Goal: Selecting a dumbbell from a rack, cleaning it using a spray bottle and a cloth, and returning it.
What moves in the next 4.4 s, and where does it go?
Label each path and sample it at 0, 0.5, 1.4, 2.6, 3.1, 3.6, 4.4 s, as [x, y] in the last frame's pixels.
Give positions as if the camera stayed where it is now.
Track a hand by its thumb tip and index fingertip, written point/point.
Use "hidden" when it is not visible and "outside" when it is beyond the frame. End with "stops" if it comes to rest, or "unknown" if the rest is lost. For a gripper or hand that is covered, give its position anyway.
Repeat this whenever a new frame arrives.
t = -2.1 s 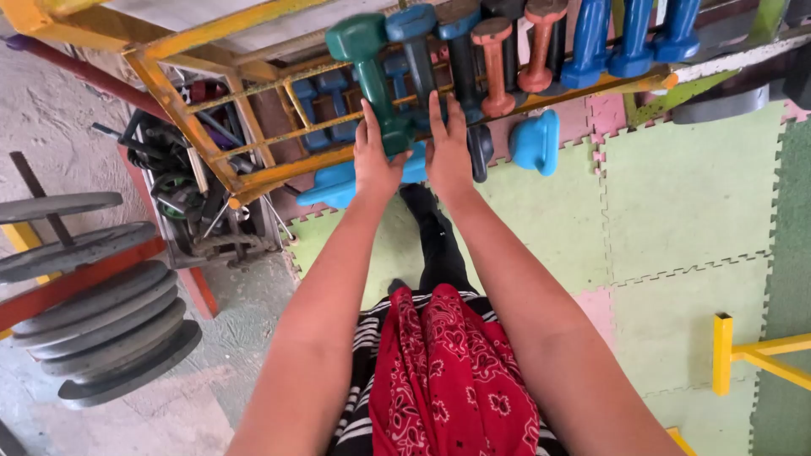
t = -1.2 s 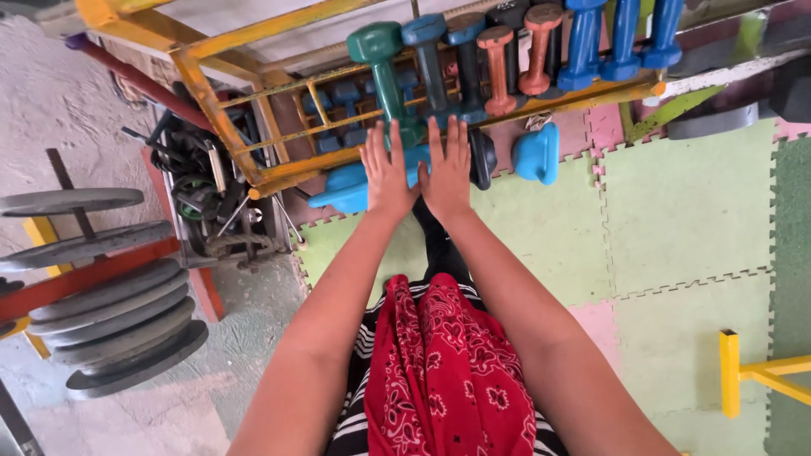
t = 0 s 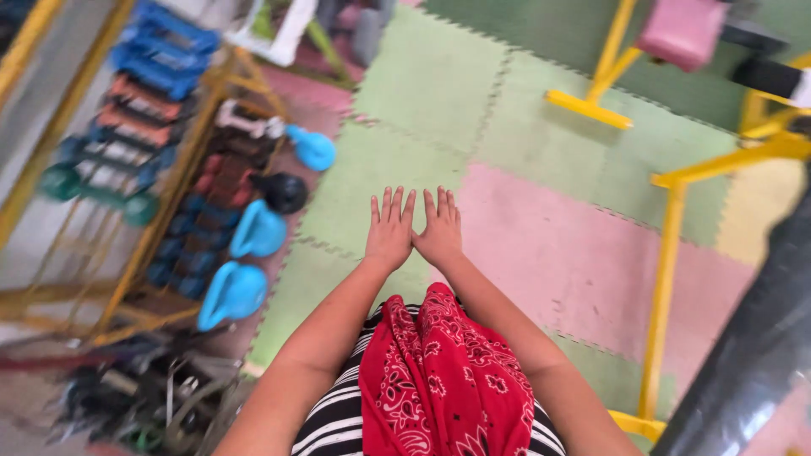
left hand: [409, 233]/[410, 191] [560, 218]/[583, 177] [586, 67]/[616, 28] outside outside outside outside
right hand: [407, 230]/[428, 190] [558, 215]/[593, 185] [581, 76]/[619, 53] outside outside outside outside

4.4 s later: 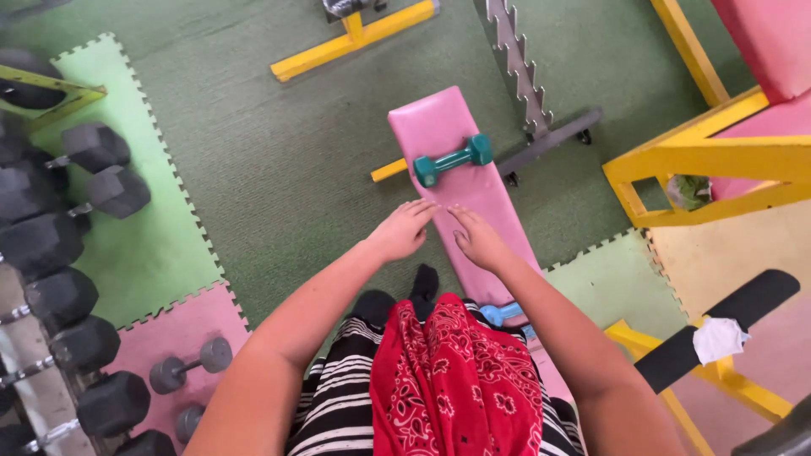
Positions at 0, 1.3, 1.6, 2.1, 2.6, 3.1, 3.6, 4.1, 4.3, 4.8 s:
green dumbbell: [452, 161] [453, 161] [458, 184] [488, 247] [454, 400] outside outside outside outside outside
left hand: [421, 233]/[438, 206] [417, 151]/[426, 139] [436, 158]/[443, 151] [508, 247]/[516, 249] [465, 425]/[477, 416] outside outside outside outside outside
right hand: [456, 234]/[450, 208] [446, 156]/[459, 165] [454, 180]/[464, 187] [481, 248]/[496, 250] [454, 387]/[470, 386] outside outside outside outside outside

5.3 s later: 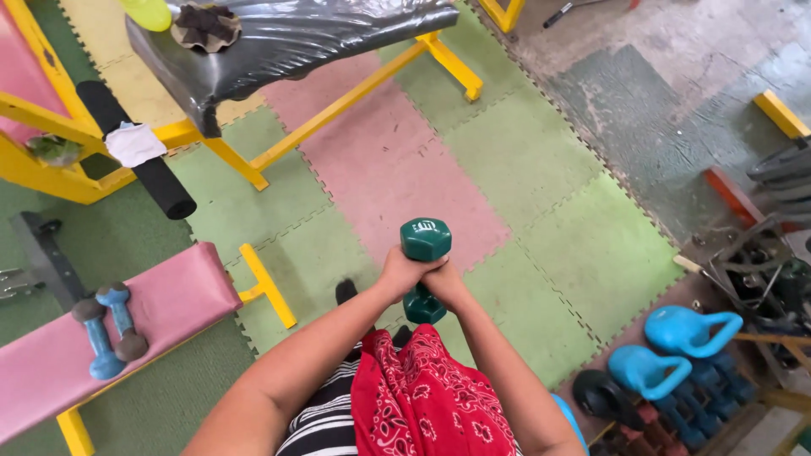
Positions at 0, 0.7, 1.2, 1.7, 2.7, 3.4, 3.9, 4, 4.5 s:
green dumbbell: [424, 269] [349, 163] [237, 106] [172, 44] [151, 14] [161, 14] [135, 11] [131, 10] outside
yellow spray bottle with white nozzle: [147, 11] [147, 11] [147, 11] [147, 11] [147, 11] [147, 11] [147, 11] [147, 11] outside
left hand: [444, 258]/[433, 251] [358, 144]/[355, 145] [240, 86]/[231, 88] [179, 32]/[157, 28] outside outside [151, 5]/outside [147, 4]/outside outside
right hand: [416, 270]/[414, 262] [346, 170]/[346, 168] [234, 118]/[229, 110] [184, 65]/[161, 49] [179, 57]/[154, 45] [202, 47]/[187, 31] [167, 17]/[146, 3] [166, 14]/[144, 6] outside

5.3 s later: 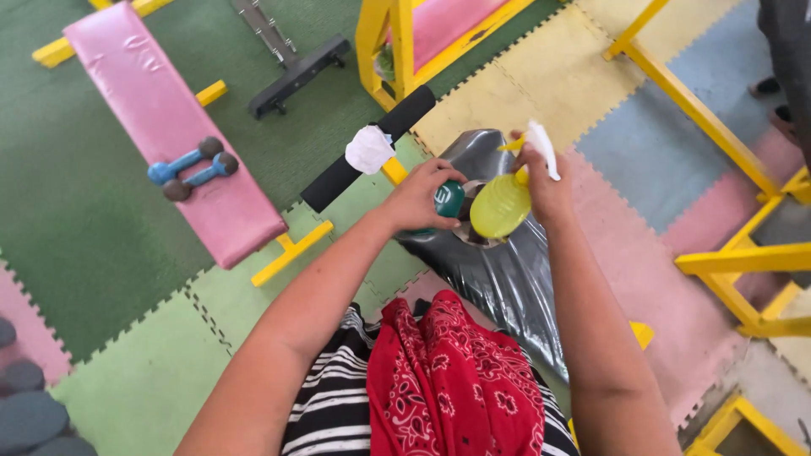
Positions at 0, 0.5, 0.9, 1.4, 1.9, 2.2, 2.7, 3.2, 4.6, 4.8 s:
green dumbbell: [445, 203] [421, 196] [437, 202] [447, 195] [460, 195] [460, 196] [451, 192] [439, 195] [435, 199] [446, 192]
yellow spray bottle with white nozzle: [506, 199] [487, 250] [486, 246] [497, 223] [514, 151] [506, 156] stops
dark brown cloth with beige edge: [470, 218] [470, 218] [470, 218] [470, 218] [470, 218] [470, 218] [492, 211] [454, 224] [464, 243] [467, 194]
left hand: [453, 226]/[462, 183] [428, 216]/[434, 170] [445, 222]/[452, 175] [454, 220]/[459, 173] [467, 218]/[472, 175] [467, 220]/[471, 176] [458, 215]/[462, 172] [445, 218]/[448, 174] [435, 223]/[442, 177] [458, 222]/[457, 172]
right hand: [528, 150]/[518, 161] [444, 211]/[445, 204] [441, 200]/[448, 194] [473, 185]/[474, 179] [531, 114]/[532, 107] [505, 138]/[517, 124] [473, 228]/[488, 200] [452, 208]/[444, 184] [476, 251]/[460, 238] [468, 214]/[471, 184]

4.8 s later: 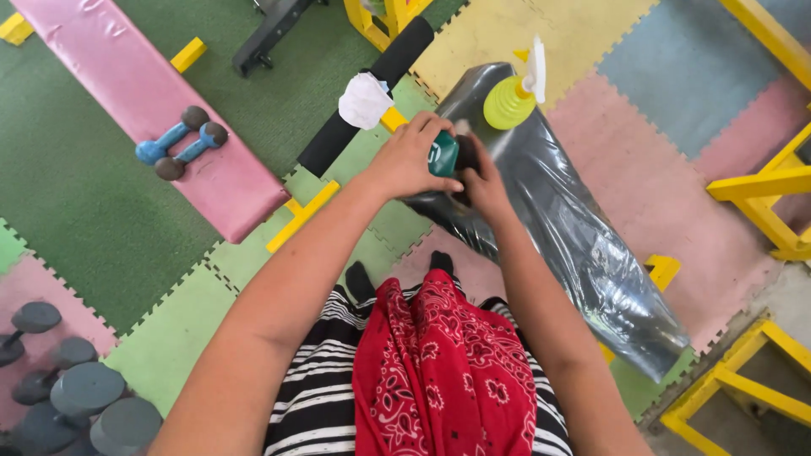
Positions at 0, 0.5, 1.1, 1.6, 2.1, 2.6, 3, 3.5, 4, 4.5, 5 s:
green dumbbell: [441, 157] [455, 153] [450, 161] [430, 158] [417, 167] [423, 182] [430, 189] [433, 173] [419, 136] [415, 149] [435, 162]
dark brown cloth with beige edge: [465, 156] [429, 200] [423, 195] [417, 195] [488, 211] [449, 186] [444, 189] [438, 191] [432, 194] [432, 145] [474, 144]
left hand: [456, 189]/[451, 132] [472, 179]/[465, 133] [451, 191]/[464, 135] [431, 184]/[441, 129] [417, 189]/[428, 137] [416, 210]/[437, 151] [422, 221]/[443, 169] [431, 205]/[445, 149] [422, 167]/[429, 103] [429, 181]/[437, 86] [439, 196]/[431, 101]
right hand: [470, 173]/[472, 139] [425, 224]/[439, 189] [419, 200]/[448, 174] [398, 213]/[388, 180] [487, 227]/[494, 199] [440, 161]/[434, 152] [399, 176]/[399, 179] [432, 152]/[422, 147] [441, 186]/[443, 180] [416, 138]/[435, 105] [461, 111]/[470, 117]

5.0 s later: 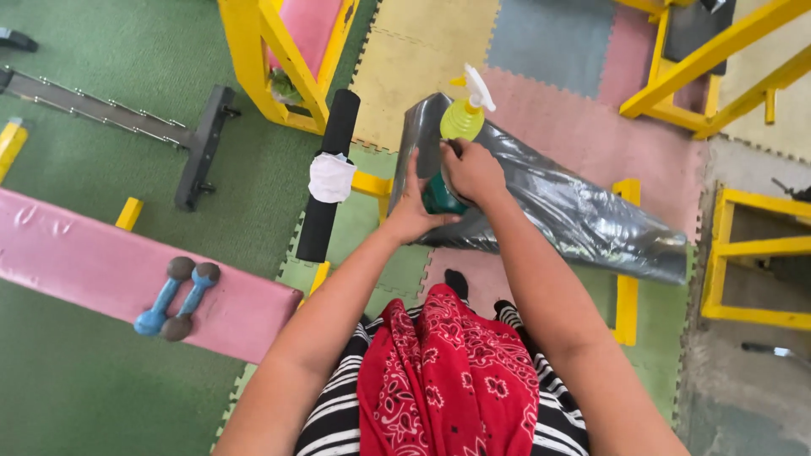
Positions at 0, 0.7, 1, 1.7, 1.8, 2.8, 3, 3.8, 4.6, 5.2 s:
green dumbbell: [440, 195] [439, 199] [441, 209] hidden hidden [436, 186] [454, 199] [428, 192] [421, 184] [426, 185]
dark brown cloth with beige edge: [451, 167] [434, 186] [419, 184] [422, 181] [423, 187] [462, 172] [481, 199] [434, 189] [436, 202] [441, 211]
left hand: [457, 221]/[411, 150] [461, 218]/[413, 161] [465, 220]/[398, 175] [443, 195]/[439, 163] [438, 199]/[428, 165] [450, 212]/[427, 165] [449, 230]/[458, 176] [438, 180]/[410, 157] [420, 161]/[407, 154] [452, 181]/[435, 161]
right hand: [443, 146]/[448, 147] [435, 210]/[422, 180] [419, 196]/[420, 181] [414, 227]/[405, 191] [414, 233]/[408, 202] [458, 157]/[450, 158] [480, 175]/[464, 176] [426, 179]/[433, 173] [440, 172]/[423, 177] [432, 226]/[443, 192]

